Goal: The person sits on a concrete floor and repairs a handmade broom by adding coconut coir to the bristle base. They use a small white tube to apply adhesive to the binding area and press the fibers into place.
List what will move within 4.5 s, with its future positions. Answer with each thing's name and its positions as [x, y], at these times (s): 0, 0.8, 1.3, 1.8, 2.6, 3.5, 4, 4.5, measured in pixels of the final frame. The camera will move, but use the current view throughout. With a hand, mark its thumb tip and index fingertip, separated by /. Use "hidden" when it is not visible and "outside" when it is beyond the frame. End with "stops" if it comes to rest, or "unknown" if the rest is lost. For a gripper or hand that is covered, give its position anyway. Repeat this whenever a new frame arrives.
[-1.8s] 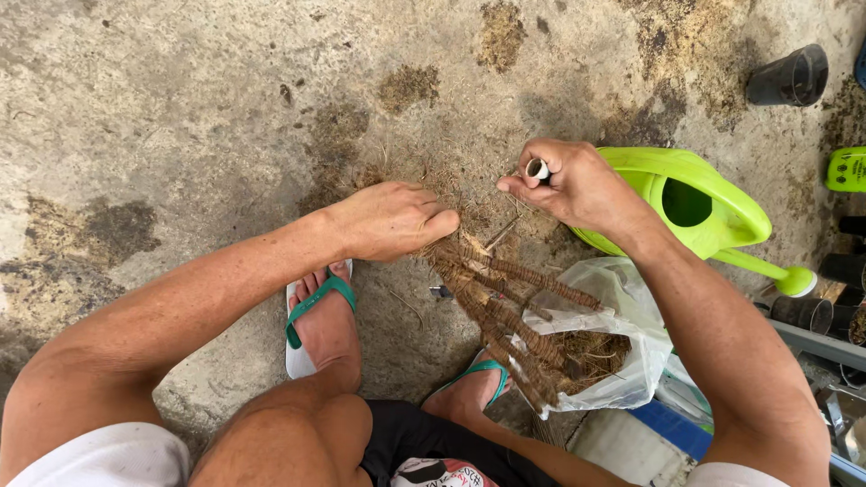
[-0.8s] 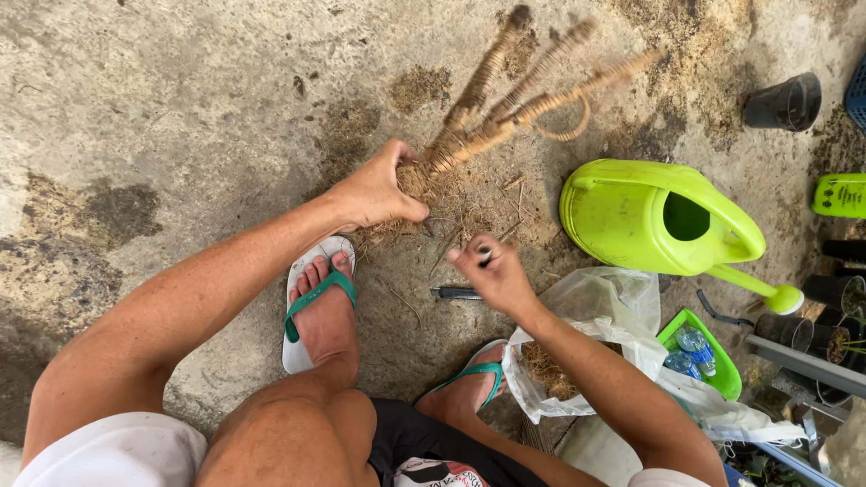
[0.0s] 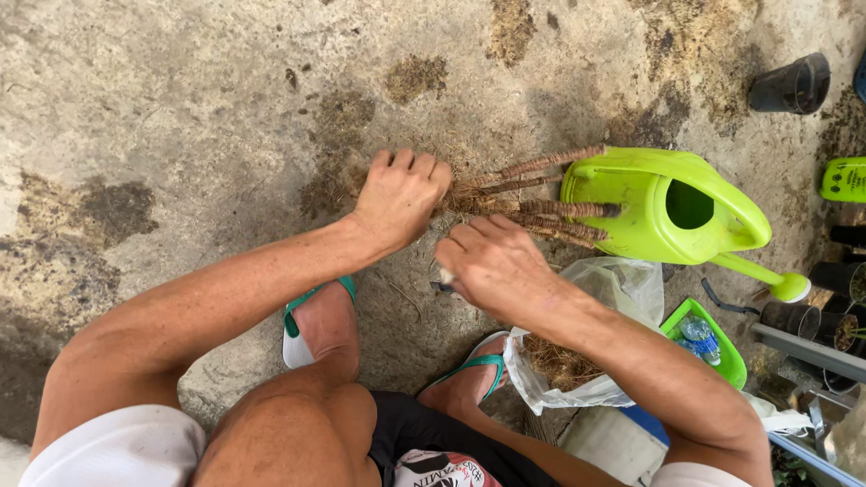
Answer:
branched woody stem with coir-wrapped base: [495, 203] [479, 278] [493, 290] [503, 239] [467, 139] [481, 178] [475, 261] [458, 276]
small white tube with black thread band: [445, 275] [531, 176] [515, 180] [490, 191] [443, 259] [418, 264] [479, 193] [517, 167]
left hand: [416, 196]/[427, 175] [434, 213]/[439, 206] [410, 247]/[443, 218] [415, 251]/[433, 201] [410, 200]/[392, 146] [402, 172]/[410, 155] [422, 198]/[425, 190] [422, 218]/[430, 210]
right hand: [458, 272]/[458, 261] [497, 187]/[531, 178] [479, 198]/[509, 200] [486, 206]/[482, 196] [423, 247]/[444, 267] [412, 268]/[426, 251] [466, 203]/[474, 196] [480, 193]/[511, 188]

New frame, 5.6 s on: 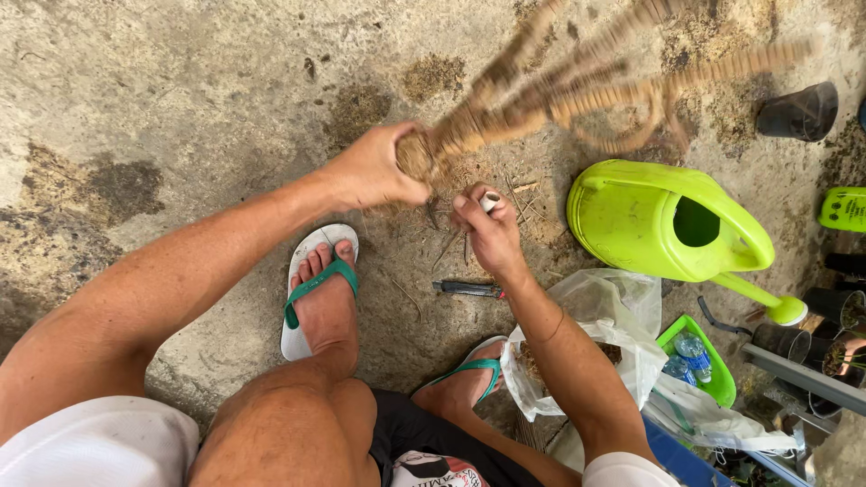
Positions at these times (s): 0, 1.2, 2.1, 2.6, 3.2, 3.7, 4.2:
branched woody stem with coir-wrapped base: [490, 122] [461, 117] [484, 138] [450, 177] [460, 283] [491, 288] [479, 128]
small white tube with black thread band: [489, 203] [462, 246] [392, 267] [449, 238] [531, 141] [525, 166] [486, 217]
left hand: [422, 199]/[430, 140] [410, 192]/[412, 157] [397, 161]/[404, 125] [403, 171]/[410, 152] [394, 226]/[428, 200] [406, 256]/[453, 193] [433, 202]/[430, 151]
right hand: [456, 205]/[471, 216] [432, 237]/[457, 246] [380, 263]/[406, 258] [459, 209]/[468, 224] [489, 166]/[520, 162] [489, 183]/[509, 186] [463, 210]/[473, 226]

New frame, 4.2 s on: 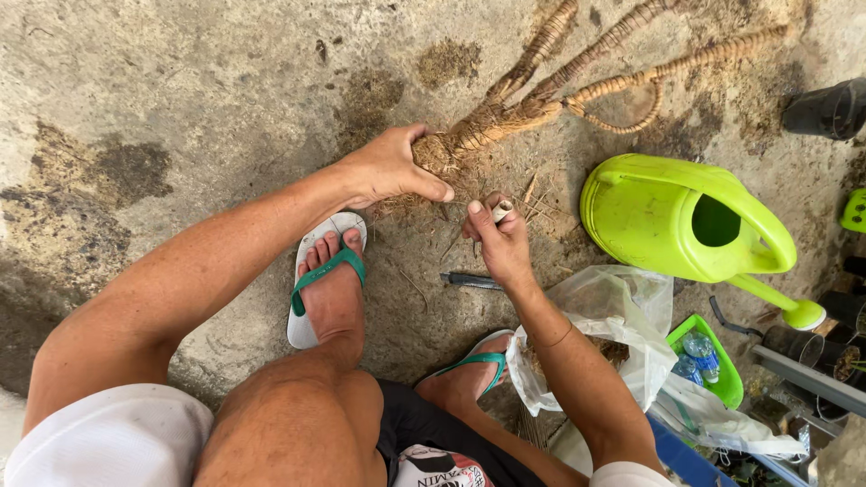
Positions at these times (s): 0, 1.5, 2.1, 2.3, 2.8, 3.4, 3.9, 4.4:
branched woody stem with coir-wrapped base: [497, 120] [463, 166] [489, 282] [496, 283] [498, 99] [511, 122] [520, 138] [519, 121]
small white tube with black thread band: [499, 212] [460, 238] [550, 142] [540, 155] [507, 194] [488, 182] [501, 183] [497, 175]
left hand: [445, 197]/[444, 142] [429, 156]/[432, 141] [423, 213]/[465, 183] [427, 234]/[469, 185] [453, 181]/[452, 128] [462, 174]/[436, 125] [464, 215]/[448, 131] [460, 200]/[459, 141]
right hand: [475, 205]/[485, 221] [474, 213]/[478, 225] [504, 164]/[541, 164] [498, 175]/[530, 180] [473, 189]/[490, 203] [458, 162]/[462, 157] [470, 171]/[482, 198] [467, 159]/[465, 170]

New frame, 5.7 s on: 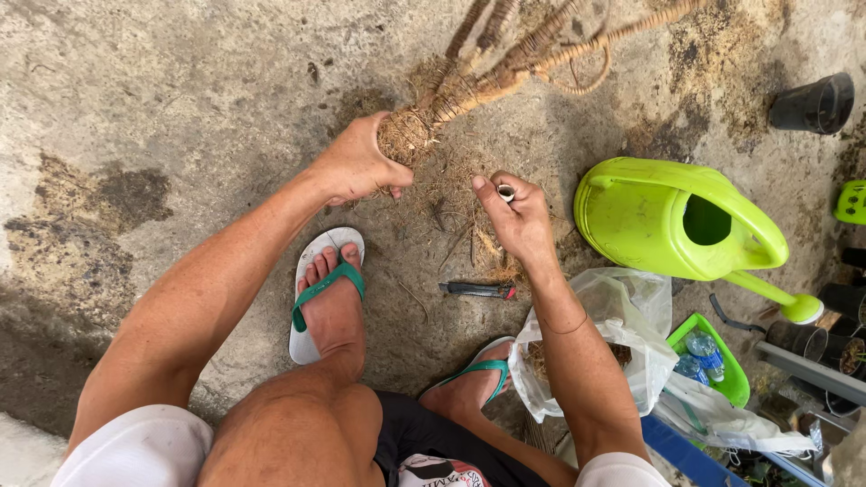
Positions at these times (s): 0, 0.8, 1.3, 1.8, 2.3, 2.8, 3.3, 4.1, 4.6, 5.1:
branched woody stem with coir-wrapped base: [464, 92] [478, 122] [485, 119] [466, 106] [460, 101] [462, 86] [501, 85] [496, 130] [485, 252] [510, 150]
small white tube with black thread band: [505, 193] [419, 242] [420, 252] [441, 297] [581, 189] [554, 192] [457, 152] [437, 217] [551, 129] [520, 220]
left hand: [399, 182]/[384, 115] [389, 164]/[394, 131] [397, 141]/[410, 118] [384, 122]/[392, 99] [374, 119]/[385, 93] [386, 126]/[386, 86] [423, 145]/[411, 85] [401, 135]/[409, 118] [413, 192]/[444, 179] [426, 235]/[452, 164]
right hand: [478, 181]/[493, 211] [403, 233]/[427, 235] [407, 251]/[433, 250] [421, 269]/[459, 290] [550, 186]/[548, 228] [533, 167]/[521, 195] [427, 150]/[432, 160] [411, 187]/[432, 191] [508, 134]/[511, 143] [493, 201]/[491, 225]

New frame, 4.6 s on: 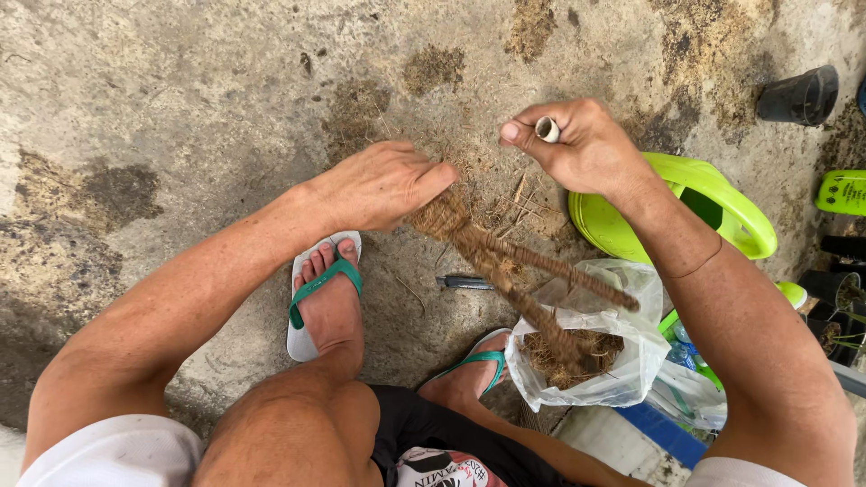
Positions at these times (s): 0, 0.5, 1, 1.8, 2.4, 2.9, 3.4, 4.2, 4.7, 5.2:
branched woody stem with coir-wrapped base: [482, 252] [506, 150] [442, 64] [427, 58] [453, 88] [465, 103] [489, 158] [481, 255] [483, 256] [417, 73]
small white tube with black thread band: [547, 130] [514, 220] [523, 188] [483, 176] [449, 179] [453, 205] [422, 223] [475, 176] [521, 161] [604, 184]
left hand: [409, 193]/[441, 179] [422, 236]/[447, 164] [413, 173]/[421, 129] [408, 161]/[410, 123] [406, 178]/[405, 126] [414, 176]/[405, 130] [397, 173]/[409, 140] [407, 215]/[459, 179] [403, 228]/[450, 195] [392, 154]/[369, 110]
right hand: [505, 135]/[507, 143] [487, 201]/[485, 225] [494, 151]/[474, 172] [475, 157]/[459, 175] [426, 172]/[432, 199] [425, 195]/[435, 222] [434, 213]/[430, 210] [452, 191]/[460, 189] [496, 143]/[477, 170] [675, 127]/[572, 138]

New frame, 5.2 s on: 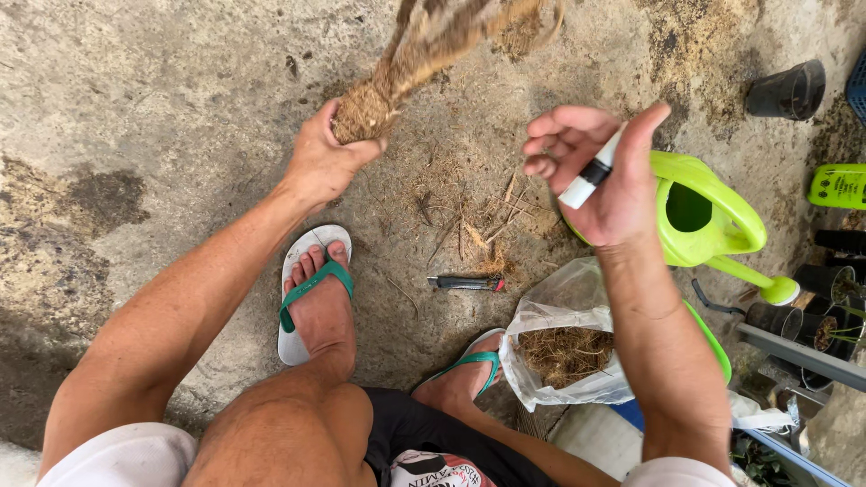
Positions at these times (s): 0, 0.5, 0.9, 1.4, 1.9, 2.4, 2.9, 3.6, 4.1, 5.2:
branched woody stem with coir-wrapped base: [406, 65] [453, 58] [443, 63] [418, 56] [397, 59] [396, 59] [400, 65] [416, 68] [411, 62] [441, 73]
small white tube with black thread band: [595, 170] [480, 169] [447, 172] [440, 154] [435, 150] [435, 153] [436, 165] [442, 172] [451, 185] [461, 160]
left hand: [383, 148]/[359, 104] [434, 163]/[405, 128] [428, 176]/[425, 139] [418, 160]/[417, 131] [405, 156]/[414, 140] [406, 159]/[420, 153] [402, 167]/[418, 156] [414, 172]/[424, 157] [408, 167]/[411, 132] [415, 181]/[379, 150]
right hand: [666, 109]/[561, 125] [536, 129]/[477, 90] [489, 138]/[450, 129] [446, 169]/[444, 157] [452, 163]/[453, 162] [449, 172]/[450, 144] [468, 156]/[465, 153] [451, 178]/[452, 164] [460, 173]/[446, 172] [479, 157]/[464, 147]

